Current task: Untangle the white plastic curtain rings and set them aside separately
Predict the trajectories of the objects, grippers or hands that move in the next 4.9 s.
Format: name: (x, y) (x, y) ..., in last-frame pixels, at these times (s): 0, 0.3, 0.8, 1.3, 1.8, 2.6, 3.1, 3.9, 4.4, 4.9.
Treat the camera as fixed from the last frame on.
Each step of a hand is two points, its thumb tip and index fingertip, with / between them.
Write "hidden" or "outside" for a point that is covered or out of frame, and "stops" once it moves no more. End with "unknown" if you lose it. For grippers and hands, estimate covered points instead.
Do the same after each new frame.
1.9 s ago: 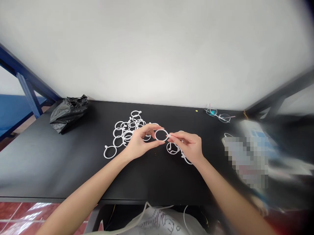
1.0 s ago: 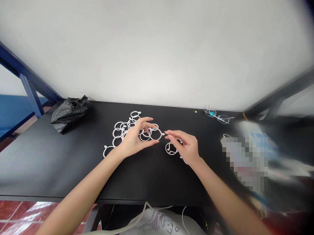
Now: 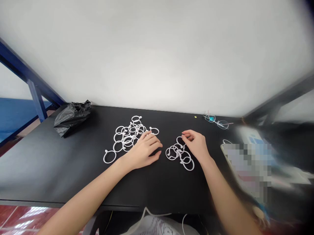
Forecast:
white plastic curtain ring: (181, 140) (179, 137) (180, 132) (164, 141) (159, 141) (158, 143) hidden hidden hidden hidden
left hand: (160, 150)/(162, 148) (163, 154)/(164, 155) (163, 155)/(165, 155) (166, 155)/(167, 133) (163, 147)/(161, 135) (163, 149)/(159, 137) (148, 133)/(148, 127) (144, 132)/(144, 127) (147, 135)/(149, 133) (163, 156)/(167, 153)
right hand: (183, 136)/(182, 135) (181, 137)/(180, 136) (181, 137)/(178, 136) (171, 144)/(168, 143) (167, 147)/(165, 143) (168, 146)/(165, 146) (173, 141)/(173, 135) (176, 139)/(174, 137) (191, 130)/(189, 127) (178, 143)/(177, 142)

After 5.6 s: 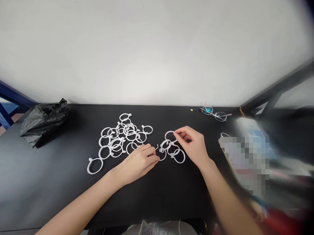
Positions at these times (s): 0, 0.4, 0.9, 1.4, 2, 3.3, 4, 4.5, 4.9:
white plastic curtain ring: (171, 136) (173, 133) (172, 135) (157, 153) (153, 149) hidden hidden hidden hidden
white plastic curtain ring: (166, 145) (166, 145) (166, 145) (166, 145) (166, 145) (166, 145) (160, 142) (155, 137) (150, 145)
white plastic curtain ring: (161, 154) (160, 154) (164, 162) stops
left hand: (157, 160)/(158, 163) (158, 160)/(158, 163) (162, 165)/(163, 164) (161, 159)/(156, 143) (157, 154)/(156, 142) (141, 137)/(139, 127) (150, 152)/(159, 150) (154, 156)/(162, 147) (155, 152)/(156, 138)
right hand: (175, 133)/(175, 136) (180, 132)/(180, 134) (179, 134)/(177, 135) (158, 149)/(156, 149) (163, 152)/(158, 147) (168, 148)/(173, 130) (167, 139)/(165, 138) (162, 143)/(161, 142) (162, 146)/(158, 146)

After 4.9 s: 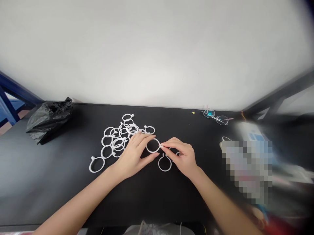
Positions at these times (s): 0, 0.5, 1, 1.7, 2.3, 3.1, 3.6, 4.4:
white plastic curtain ring: (165, 164) (165, 164) (165, 164) (165, 164) (165, 164) (159, 145) (159, 146) (156, 147)
left hand: (157, 153)/(158, 139) (155, 156)/(157, 139) (155, 156)/(157, 140) (139, 137)/(137, 128) (144, 139)/(144, 134) (155, 150)/(153, 156) (153, 144)/(155, 148) (157, 152)/(160, 141)
right hand: (164, 147)/(160, 147) (165, 148)/(162, 148) (165, 150)/(162, 150) (174, 143)/(174, 138) (173, 144)/(170, 142) (169, 142)/(161, 140) (165, 144)/(163, 148) (163, 147)/(161, 148)

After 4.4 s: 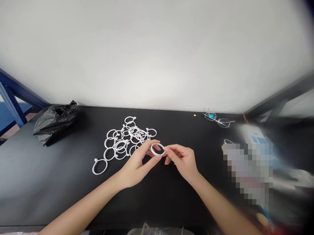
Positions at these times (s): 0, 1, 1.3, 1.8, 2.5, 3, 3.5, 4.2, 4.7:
white plastic curtain ring: (176, 155) (176, 155) (176, 155) (176, 155) (176, 155) (167, 141) (165, 143) (155, 150) (154, 152)
left hand: (159, 155)/(161, 144) (157, 155)/(161, 145) (157, 155)/(160, 148) (144, 145)/(144, 138) (144, 146)/(150, 145) (155, 159)/(160, 161) (155, 158)/(161, 160) (157, 156)/(157, 144) (159, 157)/(157, 145)
right hand: (165, 150)/(162, 151) (167, 151)/(164, 149) (168, 150)/(164, 150) (170, 148)/(169, 142) (176, 141)/(172, 140) (166, 148)/(167, 141) (169, 147)/(168, 143) (164, 152)/(162, 151) (165, 153)/(162, 155)

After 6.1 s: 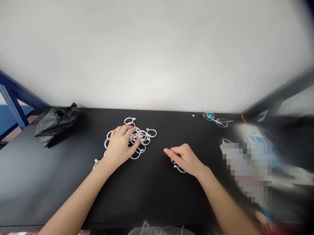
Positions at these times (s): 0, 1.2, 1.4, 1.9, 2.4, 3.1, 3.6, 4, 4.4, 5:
white plastic curtain ring: (182, 166) (162, 156) (158, 155) (155, 154) (154, 150) (153, 149) (136, 140) hidden hidden hidden
left hand: (138, 137)/(138, 130) (159, 164)/(160, 162) (158, 161)/(155, 158) (155, 158)/(159, 153) (157, 156)/(156, 145) (157, 156)/(155, 145) (145, 141)/(144, 131) (135, 137)/(130, 131) (120, 164)/(110, 136) (133, 154)/(130, 123)
right hand: (166, 149)/(176, 165) (166, 151)/(162, 151) (164, 153)/(160, 149) (163, 155)/(159, 154) (163, 152)/(160, 152) (167, 152)/(160, 150) (166, 150)/(164, 141) (168, 147)/(164, 144) (153, 156)/(156, 137) (125, 151)/(123, 127)

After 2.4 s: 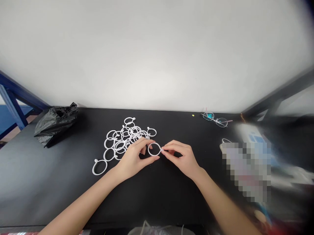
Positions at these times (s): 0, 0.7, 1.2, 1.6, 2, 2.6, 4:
white plastic curtain ring: (154, 149) (153, 149) (136, 140) hidden hidden hidden hidden
pile of white curtain rings: (126, 141) (126, 141) (126, 141) (126, 141) (126, 141) (127, 141) (167, 145)
left hand: (157, 156)/(156, 145) (157, 155)/(154, 145) (145, 141)/(144, 131) (135, 137)/(130, 131) (120, 164)/(110, 136) (133, 153)/(130, 122) (143, 155)/(147, 145)
right hand: (163, 152)/(160, 151) (166, 152)/(160, 150) (166, 150)/(164, 140) (168, 147)/(164, 144) (153, 155)/(155, 137) (125, 151)/(123, 127) (174, 137)/(174, 136)

